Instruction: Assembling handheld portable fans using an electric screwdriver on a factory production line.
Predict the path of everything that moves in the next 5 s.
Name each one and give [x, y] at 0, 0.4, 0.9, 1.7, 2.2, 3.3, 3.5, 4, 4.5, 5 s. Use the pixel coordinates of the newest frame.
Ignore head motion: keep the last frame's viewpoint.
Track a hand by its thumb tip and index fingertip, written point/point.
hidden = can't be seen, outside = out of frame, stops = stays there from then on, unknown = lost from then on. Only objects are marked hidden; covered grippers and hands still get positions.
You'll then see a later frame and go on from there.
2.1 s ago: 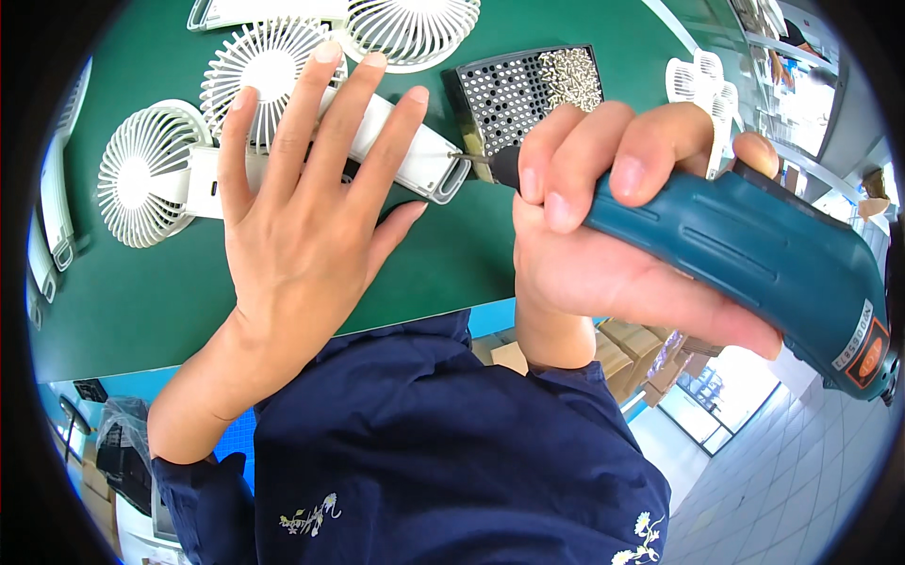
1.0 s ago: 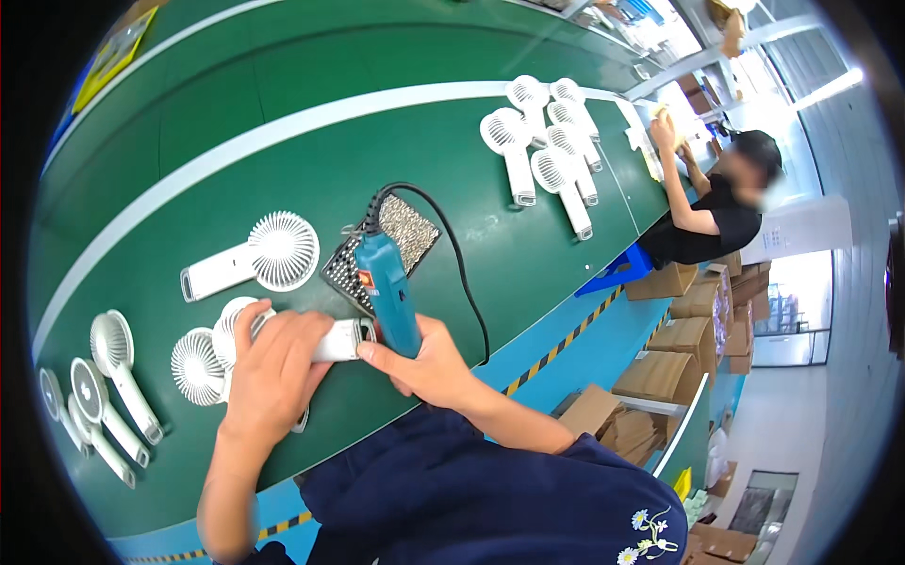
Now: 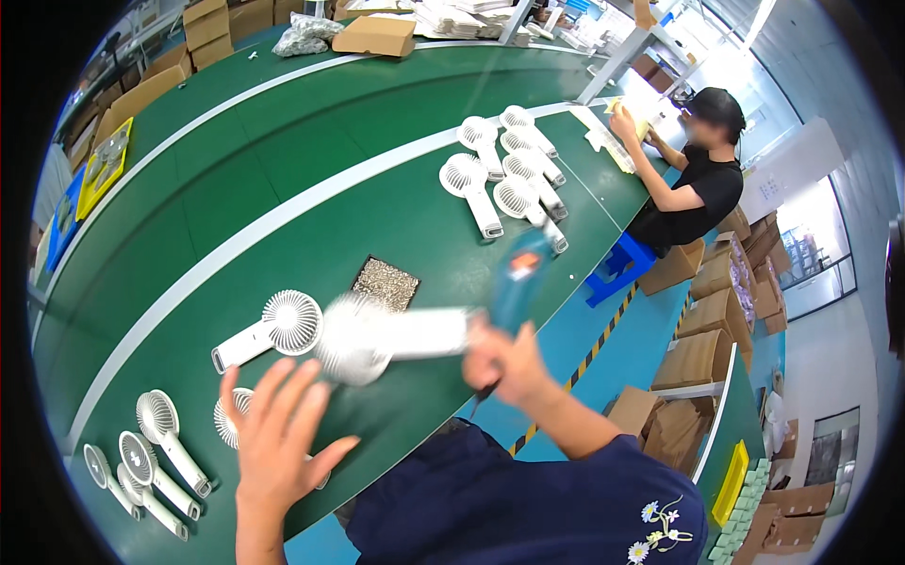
teal electric screwdriver: [515, 290] [622, 230] [588, 220] [592, 229] [600, 240] [447, 244] [443, 241] [437, 231] [447, 252] [379, 321]
white handheld fan: [389, 336] [600, 184] [569, 175] [573, 174] [573, 174] hidden hidden hidden hidden hidden
white handheld fan: [243, 424] [243, 424] [243, 424] [256, 431] [260, 408] [254, 390] [258, 387] [260, 388] [257, 393] [251, 401]
white handheld fan: [271, 331] [271, 331] [262, 315] [300, 398] [309, 390] [281, 366] [285, 364] [283, 365] [286, 360] [288, 355]
left hand: [348, 439]/[314, 390] [294, 469]/[263, 417] [259, 341]/[248, 291] [334, 494]/[308, 452] [349, 485]/[336, 438] [356, 421]/[319, 367] [356, 419]/[321, 366] [351, 413]/[317, 363] [351, 409]/[316, 358] [356, 403]/[316, 352]
right hand: [480, 329]/[488, 343] [619, 207]/[623, 217] [577, 203]/[576, 209] [593, 205]/[590, 210] [605, 229]/[576, 221] [526, 258]/[401, 200] [522, 252]/[396, 203] [515, 234]/[399, 200] [530, 273]/[397, 212] [460, 339]/[320, 261]

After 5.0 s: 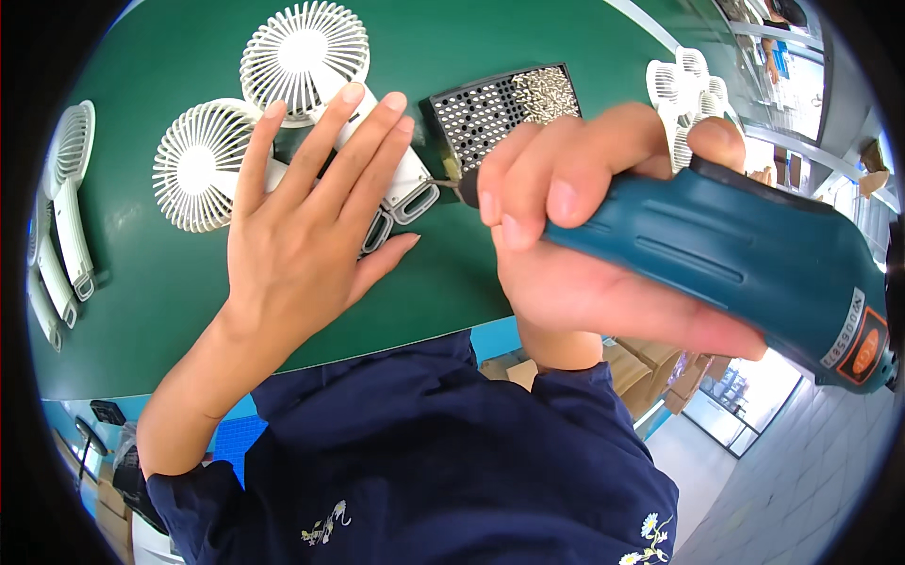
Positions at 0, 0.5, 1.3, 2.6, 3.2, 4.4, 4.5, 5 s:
teal electric screwdriver: [700, 247] [693, 248] [699, 245] [700, 222] [671, 307] [715, 168] [710, 159] [696, 138]
right hand: [759, 381]/[782, 108] [699, 333]/[719, 114] [724, 364]/[736, 130] [728, 326]/[717, 120] [720, 432]/[763, 201] [750, 286]/[733, 81] [741, 274]/[716, 68] [743, 233]/[681, 51]

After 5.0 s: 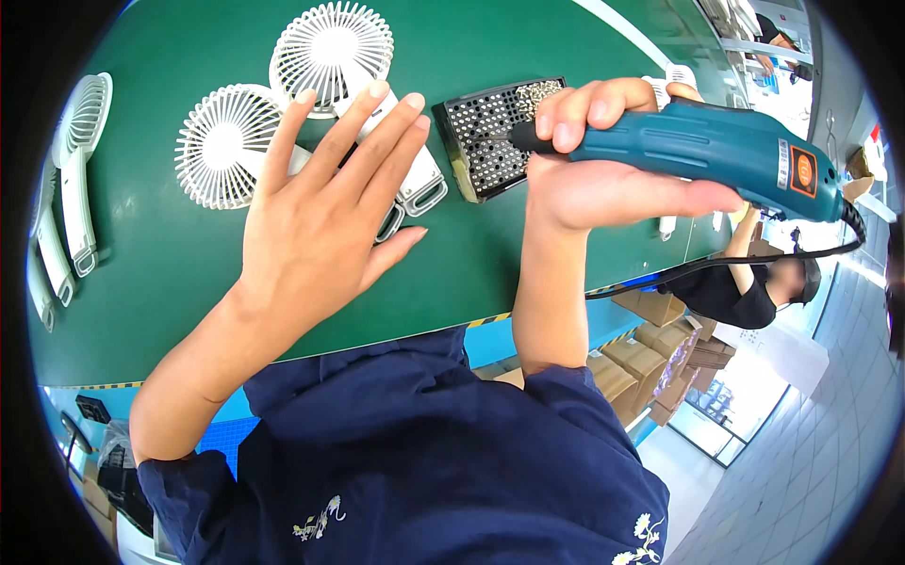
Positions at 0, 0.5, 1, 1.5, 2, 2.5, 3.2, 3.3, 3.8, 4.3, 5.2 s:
teal electric screwdriver: [682, 147] [678, 139] [678, 137] [688, 176] [657, 318] [639, 288] [696, 160] [696, 156] [682, 139] [682, 131] [666, 335]
white handheld fan: [257, 161] [260, 161] [270, 165] [283, 171] [285, 165] [287, 164] [286, 168] [285, 167] [286, 167] stops
right hand: [724, 232]/[670, 70] [729, 211]/[672, 78] [726, 207]/[668, 80] [713, 279]/[693, 97] [682, 426]/[709, 208] [674, 388]/[616, 133] [720, 257]/[660, 81] [720, 248]/[656, 76] [723, 211]/[645, 73] [723, 195]/[644, 69] [708, 423]/[745, 238]

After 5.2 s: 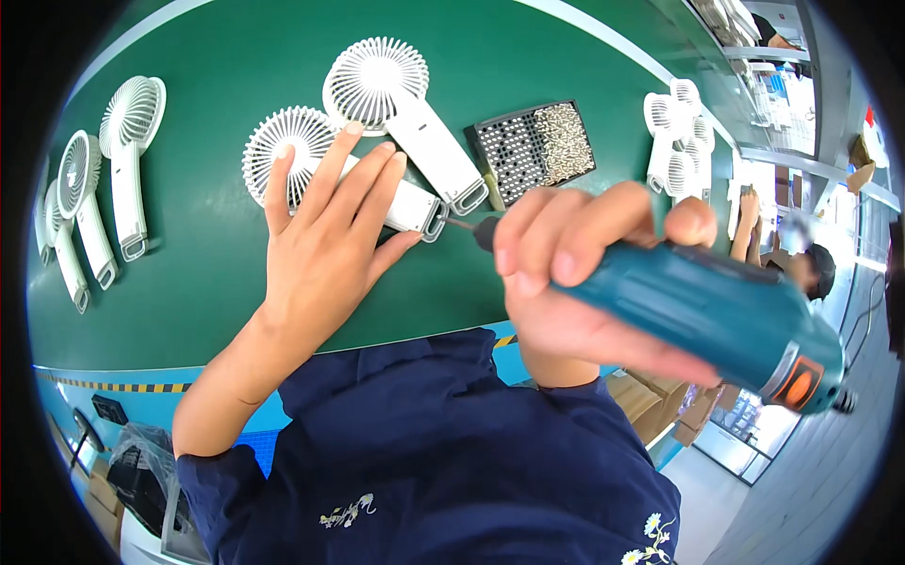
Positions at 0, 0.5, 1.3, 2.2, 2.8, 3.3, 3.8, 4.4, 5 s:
teal electric screwdriver: [665, 299] [630, 301] [521, 224] [490, 248] [485, 182] [479, 211] [638, 258] [683, 261] [698, 241]
white handheld fan: [339, 177] [339, 175] [348, 232] [312, 236] [324, 111] [292, 124] [600, 89] [695, 161] [713, 175]
white handheld fan: [402, 117] [402, 117] [402, 117] [402, 117] [429, 117] [413, 149] [688, 181] [704, 226] [715, 205]
left hand: [397, 231]/[390, 164] [401, 230]/[393, 164] [386, 274]/[404, 214] [352, 256]/[376, 230] [390, 162]/[401, 146] [375, 169]/[408, 147] [596, 192]/[638, 203] [696, 194]/[701, 198] [697, 213]/[713, 208]
right hand: [717, 388]/[711, 203] [578, 342]/[596, 204] [456, 269]/[465, 249] [441, 278]/[435, 272] [428, 212]/[431, 212] [422, 243]/[423, 248] [602, 252]/[588, 245] [682, 242]/[675, 244] [700, 220]/[692, 219]

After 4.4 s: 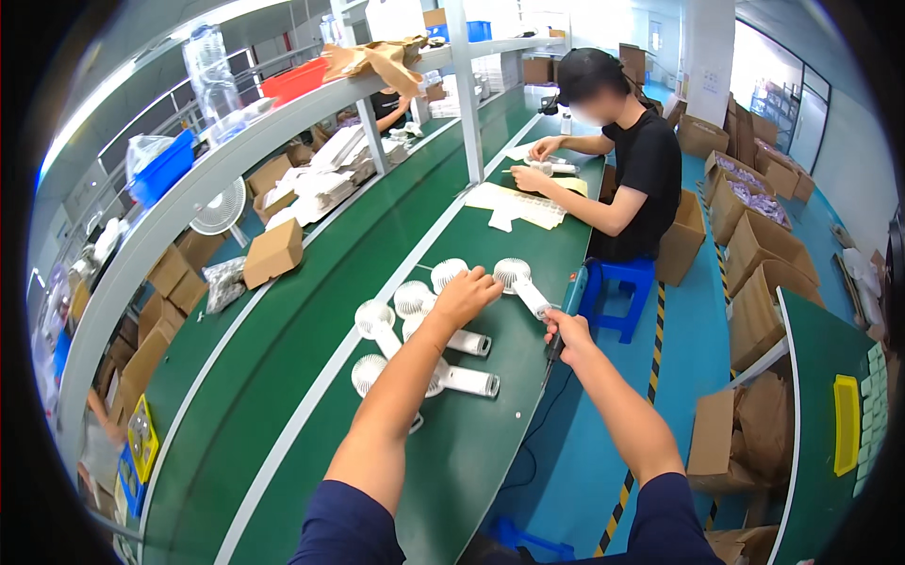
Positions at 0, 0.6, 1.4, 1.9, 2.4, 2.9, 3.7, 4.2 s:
teal electric screwdriver: [568, 308] [559, 267] [445, 351] [492, 293] [545, 265] [460, 436] [469, 427] [462, 441]
white handheld fan: [455, 282] [479, 249] [481, 242] [481, 242] hidden hidden hidden hidden
white handheld fan: [523, 287] [515, 246] [512, 238] [512, 238] hidden hidden hidden hidden
white handheld fan: hidden hidden hidden hidden hidden hidden [169, 542] outside
bunch of white handheld fans: [413, 346] [413, 346] [415, 342] [456, 288] [474, 262] [465, 263] stops
left hand: [487, 293]/[491, 287] [515, 284]/[513, 257] [434, 363]/[408, 342] [479, 299]/[456, 284] [484, 296]/[457, 259] [223, 528]/[204, 521] outside/[184, 563] outside
right hand: [546, 307]/[546, 317] [535, 264]/[535, 271] [463, 383]/[466, 339] [500, 324]/[504, 289] [536, 285]/[533, 261] [461, 430]/[447, 445] [465, 406]/[451, 421] [453, 415]/[439, 428]

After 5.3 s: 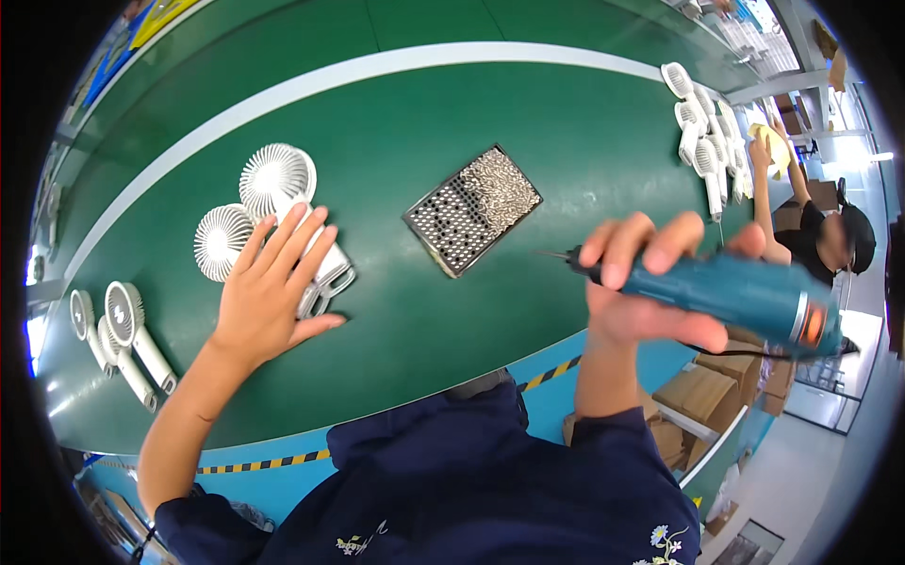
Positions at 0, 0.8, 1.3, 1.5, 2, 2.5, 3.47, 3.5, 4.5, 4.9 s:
teal electric screwdriver: [707, 294] [610, 222] [593, 206] [590, 209] [563, 253] [509, 254] [507, 260] [516, 260] [565, 231] [504, 322]
white handheld fan: [252, 257] [317, 260] [324, 260] [325, 266] [327, 312] [327, 313] [328, 314] [328, 315] [330, 312] hidden
white handheld fan: [294, 215] [327, 202] [330, 205] [328, 211] [336, 258] [339, 253] [343, 255] [343, 255] [345, 252] hidden
left hand: [336, 323]/[323, 229] [378, 308]/[355, 208] [382, 304]/[356, 205] [384, 306]/[360, 210] [405, 341]/[388, 249] [407, 343]/[394, 242] stops
right hand: [720, 360]/[742, 208] [676, 272]/[609, 138] [658, 249]/[584, 132] [654, 254]/[576, 137] [659, 270]/[559, 145] [591, 289]/[480, 149] [591, 316]/[481, 159] [605, 311]/[495, 156] [651, 294]/[552, 125] [569, 405]/[497, 241]

